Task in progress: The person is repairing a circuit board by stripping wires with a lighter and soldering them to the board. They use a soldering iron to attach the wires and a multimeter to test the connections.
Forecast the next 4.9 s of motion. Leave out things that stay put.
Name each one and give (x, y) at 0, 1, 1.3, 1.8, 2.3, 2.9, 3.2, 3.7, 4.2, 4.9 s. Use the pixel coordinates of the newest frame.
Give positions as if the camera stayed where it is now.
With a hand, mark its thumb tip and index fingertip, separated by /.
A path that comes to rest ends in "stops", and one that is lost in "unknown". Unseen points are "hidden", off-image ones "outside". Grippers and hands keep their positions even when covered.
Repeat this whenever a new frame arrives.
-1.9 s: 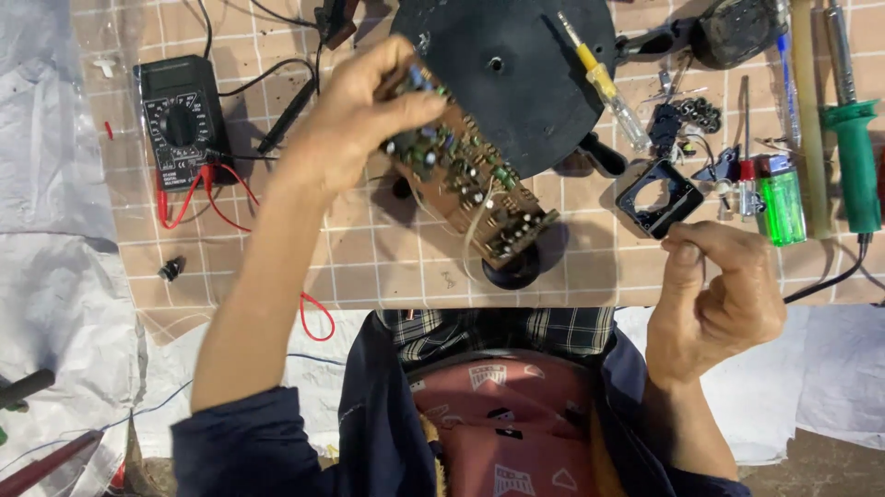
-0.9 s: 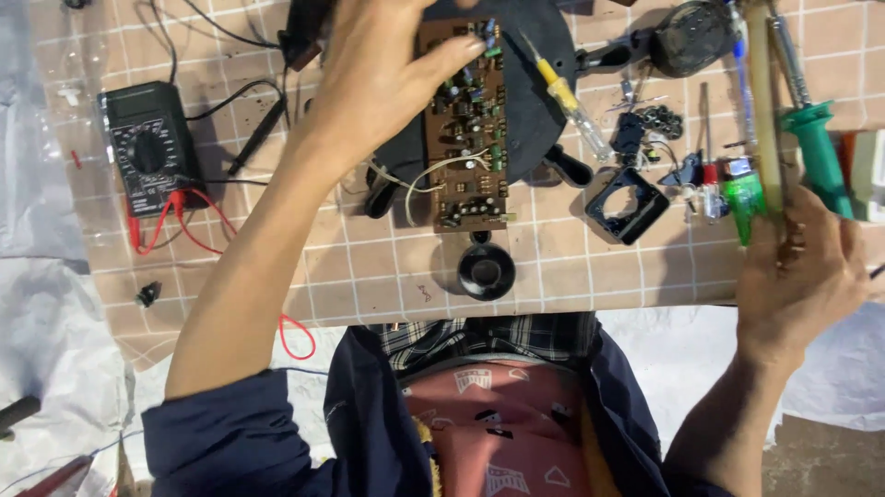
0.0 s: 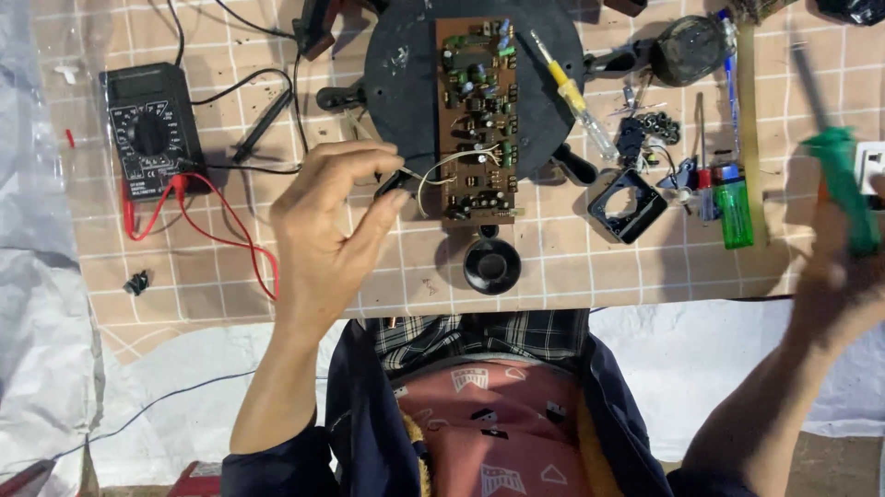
green-handled soldering iron: (831, 149) (729, 204) (696, 205) (637, 251) (639, 253) (610, 231) (592, 233) (604, 255) (591, 267) (583, 277)
left hand: (403, 186)/(393, 162) (443, 194)/(410, 147) (448, 187)/(416, 144) (439, 160)/(422, 148) (436, 157)/(418, 151) (440, 161)/(419, 152) (440, 164)/(418, 156) (466, 215)/(426, 161) (590, 295)/(592, 269) (569, 299)/(578, 270)
right hand: (818, 213)/(839, 196) (822, 229)/(783, 211) (774, 266)/(758, 270) (723, 332)/(720, 307) (739, 339)/(741, 292) (710, 335)/(714, 289) (680, 347)/(697, 297) (658, 381)/(666, 349) outside outside

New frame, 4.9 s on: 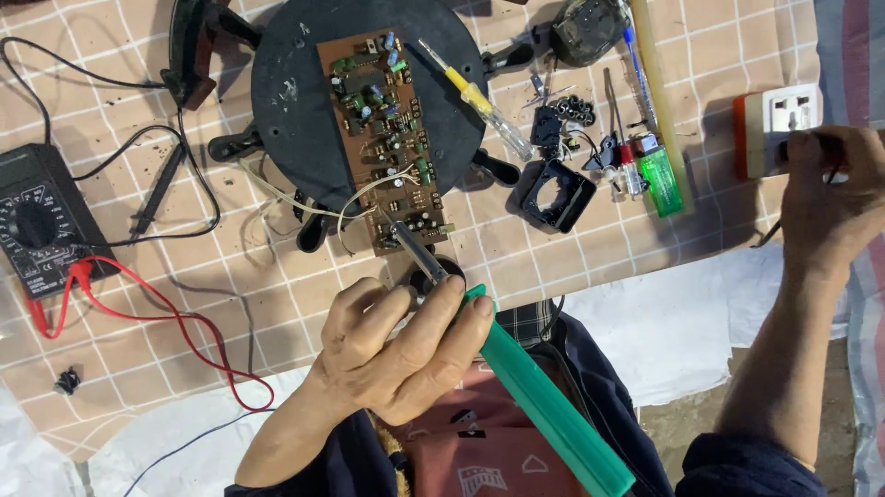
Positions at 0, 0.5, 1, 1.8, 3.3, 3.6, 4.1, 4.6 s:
green-handled soldering iron: (484, 324) (490, 338) (496, 350) (557, 322) (482, 297) (478, 304) (489, 296) (501, 276)
left hand: (487, 335)/(489, 304) (505, 344)/(498, 319) (502, 356)/(502, 331) (366, 200)/(326, 186) (340, 182)/(325, 192) (337, 184)/(327, 193) (326, 181)/(325, 198) (325, 178)/(326, 196)
right hand: (808, 141)/(809, 142) (806, 144)/(804, 143) (676, 268)/(771, 224) (582, 338)/(583, 334) (482, 343)/(496, 317) (471, 355)/(485, 325) (493, 344)/(506, 318) (502, 325)/(518, 296)

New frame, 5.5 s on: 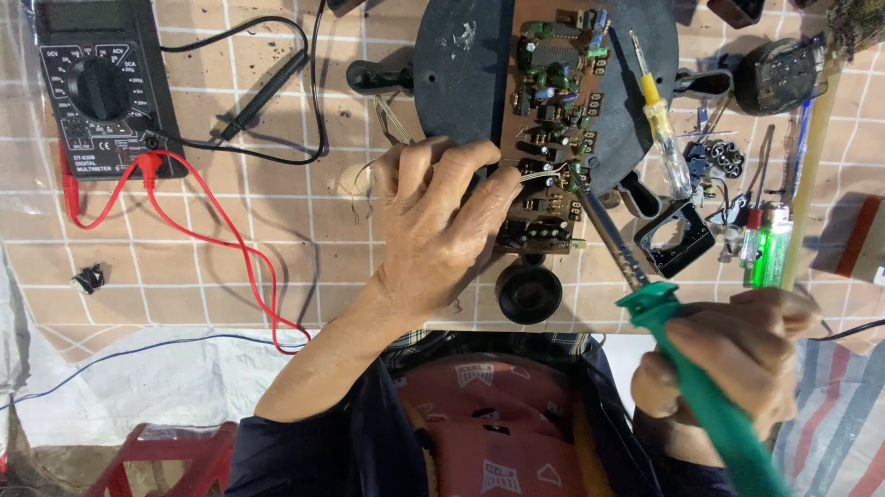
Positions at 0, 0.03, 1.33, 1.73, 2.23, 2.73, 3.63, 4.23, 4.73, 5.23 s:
green-handled soldering iron: (653, 306) (646, 308) (671, 323) (673, 323) (672, 324) (660, 327) (690, 371) (849, 328) (828, 185) (829, 192)
thin white wire: (532, 175) (532, 175) (532, 176) (531, 177) (532, 177) (533, 175) (530, 188) (500, 172) stops
left hand: (499, 157)/(510, 181) (497, 156)/(510, 181) (467, 162)/(508, 182) (469, 161)/(508, 181) (471, 162)/(508, 182) (474, 162)/(510, 182) (535, 205)/(529, 204) (448, 196)/(447, 170) (415, 227)/(414, 209) (455, 219)/(446, 220)
right hand: (644, 358)/(669, 334) (633, 361)/(659, 337) (694, 377)/(708, 351) (695, 376)/(703, 351) (691, 374)/(706, 354) (682, 376)/(677, 348) (676, 400)/(684, 370) (808, 338)/(848, 343) (817, 210)/(817, 186) (714, 257)/(691, 256)

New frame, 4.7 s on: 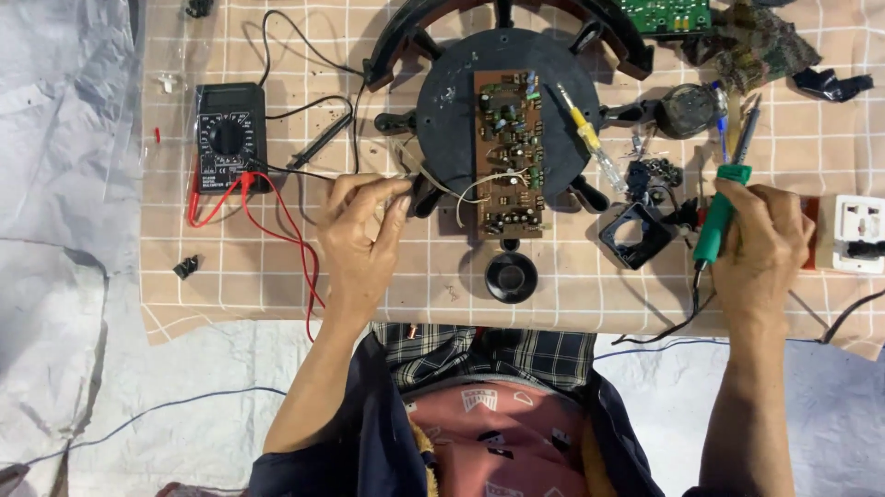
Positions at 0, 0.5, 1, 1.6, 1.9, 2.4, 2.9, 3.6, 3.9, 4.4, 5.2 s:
green-handled soldering iron: (732, 179) (709, 171) stops
thin white wire: (476, 182) (476, 182) (478, 186) (476, 178) (478, 180) (487, 185) (488, 187) (493, 185) (496, 184) (500, 184) (505, 184)
left hand: (406, 194)/(405, 181) (437, 200)/(431, 200) (461, 209)/(456, 214) (453, 193)/(449, 190) (459, 193)/(453, 191) (464, 205)/(462, 204) (465, 207)/(464, 207) (480, 209)/(475, 205) (486, 206)/(481, 205) (500, 204)/(491, 205) (506, 199)/(497, 201)
right hand: (737, 203)/(724, 182) (638, 227)/(621, 229) (596, 244)/(575, 244) (581, 239)/(565, 235) (575, 237)/(559, 231) (579, 199)/(544, 188) (526, 169)/(518, 157) (524, 168)/(520, 163) (525, 166)/(522, 163) (530, 170)/(526, 171) (524, 219)/(525, 213)

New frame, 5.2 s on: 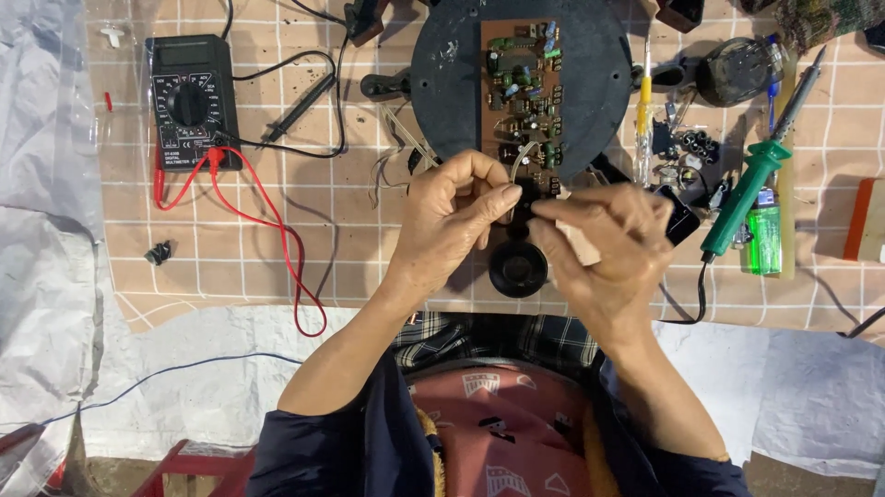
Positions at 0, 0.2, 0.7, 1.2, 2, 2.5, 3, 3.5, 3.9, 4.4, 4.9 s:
thin white wire: (517, 164) (525, 171) (532, 174) (536, 175) (541, 187) (533, 178) (542, 196) (545, 211) (535, 197) stops
left hand: (520, 190)/(509, 190) (528, 198)/(517, 195) (528, 211)/(524, 191) (525, 210)/(529, 193) (519, 226)/(536, 203) (517, 229)/(535, 202) (514, 207)/(542, 197) (549, 205)/(557, 199) (538, 194)/(527, 191) (529, 195)/(530, 181) (535, 200)/(536, 189)
right hand: (540, 212)/(541, 206) (524, 221)/(528, 216) (529, 212)/(534, 215) (532, 214)/(533, 217) (540, 214)/(534, 220) (549, 209)/(544, 217) (556, 225)/(559, 223) (548, 218)/(556, 215) (671, 202)/(676, 200) (777, 213)/(777, 217) (712, 223)/(762, 191)

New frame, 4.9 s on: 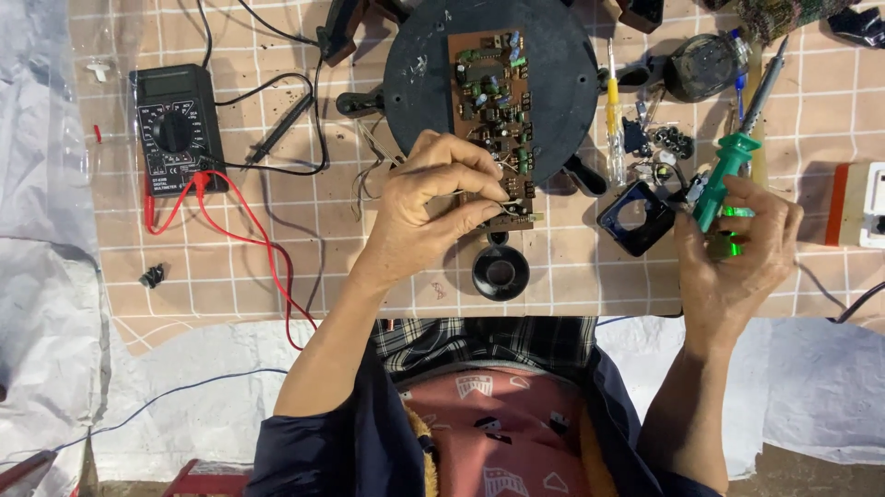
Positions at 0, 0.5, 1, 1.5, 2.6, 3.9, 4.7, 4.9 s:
green lighter: (733, 228) (733, 228) (733, 228) (743, 228) (679, 236) (566, 190) stops
thin white wire: (507, 204) (511, 203) (514, 202) (514, 202) (525, 201) (523, 195) stops
left hand: (502, 206)/(501, 195) (507, 204)/(506, 194) (508, 200)/(509, 195) (510, 206)/(504, 198) (517, 207)/(518, 201) (520, 194)/(521, 189) (514, 186)/(516, 191) (513, 186)/(515, 192)
right hand: (684, 218)/(729, 184) (790, 173)/(779, 156) (766, 205)/(785, 197) (740, 241)/(749, 208) (639, 238)/(645, 215) (524, 198)/(537, 187) stops

